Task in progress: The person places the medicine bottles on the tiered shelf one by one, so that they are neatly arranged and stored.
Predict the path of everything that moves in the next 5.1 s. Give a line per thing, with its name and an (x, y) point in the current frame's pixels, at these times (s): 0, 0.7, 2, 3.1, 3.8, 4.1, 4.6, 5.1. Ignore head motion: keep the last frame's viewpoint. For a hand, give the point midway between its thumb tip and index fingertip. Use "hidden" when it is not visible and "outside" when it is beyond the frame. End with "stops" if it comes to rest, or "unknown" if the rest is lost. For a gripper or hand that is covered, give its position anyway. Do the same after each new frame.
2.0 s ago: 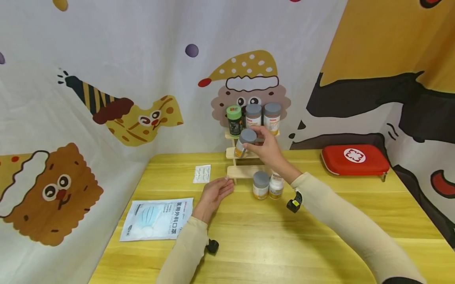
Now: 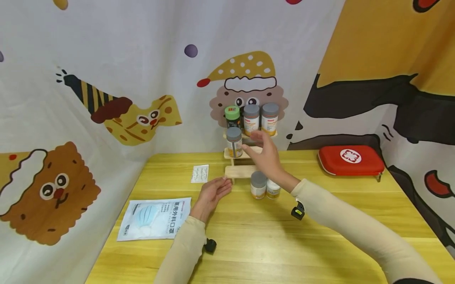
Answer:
small white medicine bottle: (273, 189) (273, 189) (274, 185) (274, 174) (265, 150) (261, 145) (257, 143) (254, 141)
right hand: (249, 138) (273, 153) (276, 178) (277, 164) (269, 141) (266, 138) (261, 136) (256, 133)

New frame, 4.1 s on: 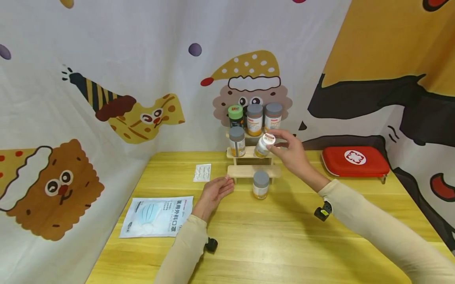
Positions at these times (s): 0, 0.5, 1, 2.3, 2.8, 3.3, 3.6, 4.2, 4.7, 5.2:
small white medicine bottle: (264, 145) (260, 143) (258, 141) stops
right hand: (269, 138) (264, 136) (259, 133) (263, 135) (265, 148) (264, 163) (261, 173) (260, 179) (261, 179) (265, 171)

